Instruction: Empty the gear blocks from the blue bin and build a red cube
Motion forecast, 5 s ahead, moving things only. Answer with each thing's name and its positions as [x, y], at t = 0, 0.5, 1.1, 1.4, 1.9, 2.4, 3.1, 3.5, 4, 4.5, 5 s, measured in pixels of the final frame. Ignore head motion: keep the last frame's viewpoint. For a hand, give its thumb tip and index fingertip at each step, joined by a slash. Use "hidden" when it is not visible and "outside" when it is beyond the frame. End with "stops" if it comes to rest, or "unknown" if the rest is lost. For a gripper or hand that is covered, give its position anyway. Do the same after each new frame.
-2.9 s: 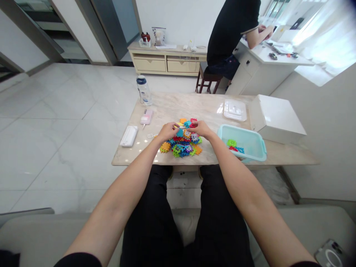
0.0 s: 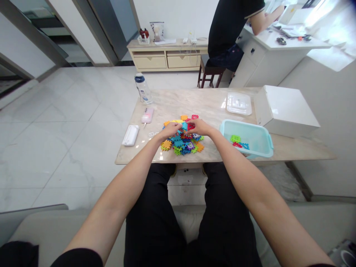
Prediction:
teal gear block: [185, 126] [186, 126] [180, 132] stops
bunch of red, orange and blue gear blocks: [240, 145] [240, 145] [240, 145] [240, 145] [240, 145] [240, 145] [240, 145] [234, 141] [231, 141] [230, 138] [228, 138]
left hand: [182, 126]/[182, 131] [182, 129]/[176, 135] [182, 134]/[177, 139] [178, 132]/[176, 136] [184, 124]/[183, 126] [214, 125]/[211, 127] [218, 126]/[214, 131] [218, 127]/[213, 133] stops
right hand: [185, 135]/[186, 130] [188, 134]/[189, 130] [186, 132]/[190, 131] [188, 125]/[195, 129] [203, 117]/[204, 120] [236, 144]/[242, 140] [237, 151]/[238, 146] [228, 149]/[231, 145] [224, 148]/[228, 146] [222, 145]/[225, 143] [221, 144]/[224, 142]

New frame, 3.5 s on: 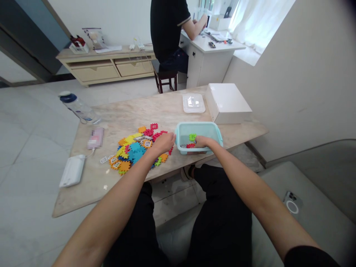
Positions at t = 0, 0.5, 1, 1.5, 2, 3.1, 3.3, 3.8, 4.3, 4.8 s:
bunch of red, orange and blue gear blocks: [192, 145] [190, 145] [187, 144] [185, 144] [192, 136] [129, 142] [128, 143] [139, 136] [131, 141] [139, 141]
left hand: [175, 135]/[173, 142] [174, 136]/[172, 143] [175, 136]/[172, 144] [174, 136]/[172, 144] [165, 131]/[164, 135] [129, 138]/[131, 142] [128, 140]/[130, 142] [127, 143]/[130, 141] [132, 138]/[132, 138] [123, 138]/[123, 138]
right hand: [191, 153]/[194, 147] [188, 152]/[192, 149] [186, 150]/[188, 147] [184, 150]/[187, 147] [188, 137]/[192, 136] [133, 140]/[137, 137] [131, 141]/[137, 140] [144, 133]/[147, 130] [134, 138]/[140, 134] [143, 137]/[146, 136]

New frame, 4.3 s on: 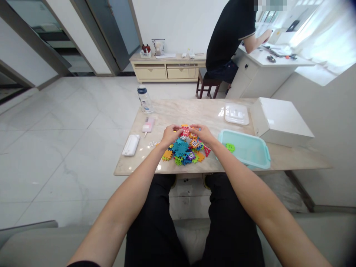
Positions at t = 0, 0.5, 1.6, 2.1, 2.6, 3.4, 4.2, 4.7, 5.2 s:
bunch of red, orange and blue gear blocks: [189, 132] [193, 134] [195, 135] [189, 131] [198, 132] [199, 138] [196, 136] hidden hidden
left hand: [183, 130]/[182, 130] [175, 128]/[175, 128] [177, 132]/[177, 134] [191, 133]/[187, 136] [184, 134]/[183, 138] [187, 130]/[182, 137] [181, 131]/[181, 136] [188, 128]/[185, 133] [225, 138]/[216, 142]
right hand: [187, 130]/[189, 128] [192, 131]/[193, 131] [194, 131]/[193, 132] [190, 130]/[189, 133] [195, 128]/[194, 133] [196, 128]/[196, 135] [198, 139]/[198, 140] [220, 120]/[218, 118] [232, 151]/[232, 145]

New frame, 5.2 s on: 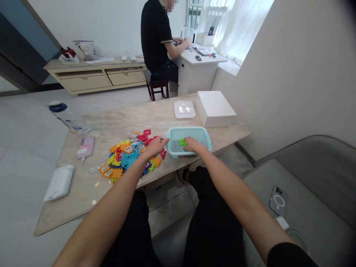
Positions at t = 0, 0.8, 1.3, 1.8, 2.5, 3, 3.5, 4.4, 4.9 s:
light blue plastic bin: [189, 142] [185, 139] [185, 139] [184, 144] [184, 149] [180, 150] [180, 147] [191, 141] [191, 141]
bunch of green and blue gear blocks: [183, 142] [177, 141] [177, 146] [175, 150] [175, 157] [177, 163] [183, 161] [161, 135] [129, 150]
left hand: [171, 140]/[167, 146] [167, 138]/[165, 136] [167, 136]/[165, 133] [168, 137]/[164, 133] [167, 138]/[165, 134] [164, 139]/[161, 136] [163, 137]/[161, 135] [132, 135]/[133, 132] [100, 160]/[102, 155]
right hand: [185, 148]/[185, 143] [181, 144]/[179, 140] [184, 146]/[181, 140] [180, 150]/[180, 148] [177, 161]/[167, 150] [179, 168]/[173, 161] [183, 165]/[180, 162] [157, 131]/[163, 128] [127, 150]/[128, 146]

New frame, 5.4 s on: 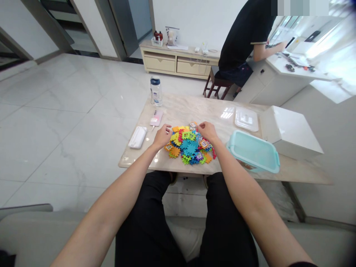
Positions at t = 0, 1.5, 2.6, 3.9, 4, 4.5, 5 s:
left hand: [170, 132]/[171, 127] [176, 132]/[176, 127] [202, 129]/[199, 126] [197, 133]/[194, 131] [201, 133]/[198, 131] [213, 131]/[210, 131] [214, 131]/[208, 131]
right hand: [198, 126]/[198, 127] [203, 140]/[204, 139] [210, 137]/[207, 137] [207, 135]/[211, 133] [206, 135]/[208, 131] [206, 136]/[207, 128] [207, 137]/[207, 126]

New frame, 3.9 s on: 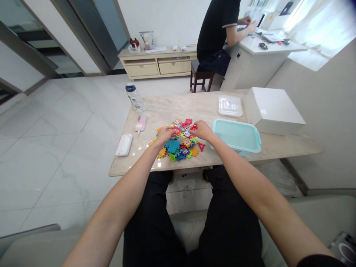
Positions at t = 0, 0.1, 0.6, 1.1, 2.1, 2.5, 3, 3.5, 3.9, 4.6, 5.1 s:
left hand: [178, 132]/[175, 130] [181, 131]/[179, 129] [190, 127]/[189, 127] [189, 126]/[187, 127] [189, 126]/[187, 131] [189, 125]/[190, 126] [187, 124]/[189, 127] [186, 123]/[188, 128] [187, 124]/[188, 129] stops
right hand: [190, 131]/[194, 129] [188, 132]/[190, 127] [186, 133]/[186, 124] [187, 133]/[185, 123] [189, 131]/[186, 122] [185, 131]/[184, 122] [182, 134]/[185, 119] [181, 135]/[182, 119] [185, 133]/[184, 121] stops

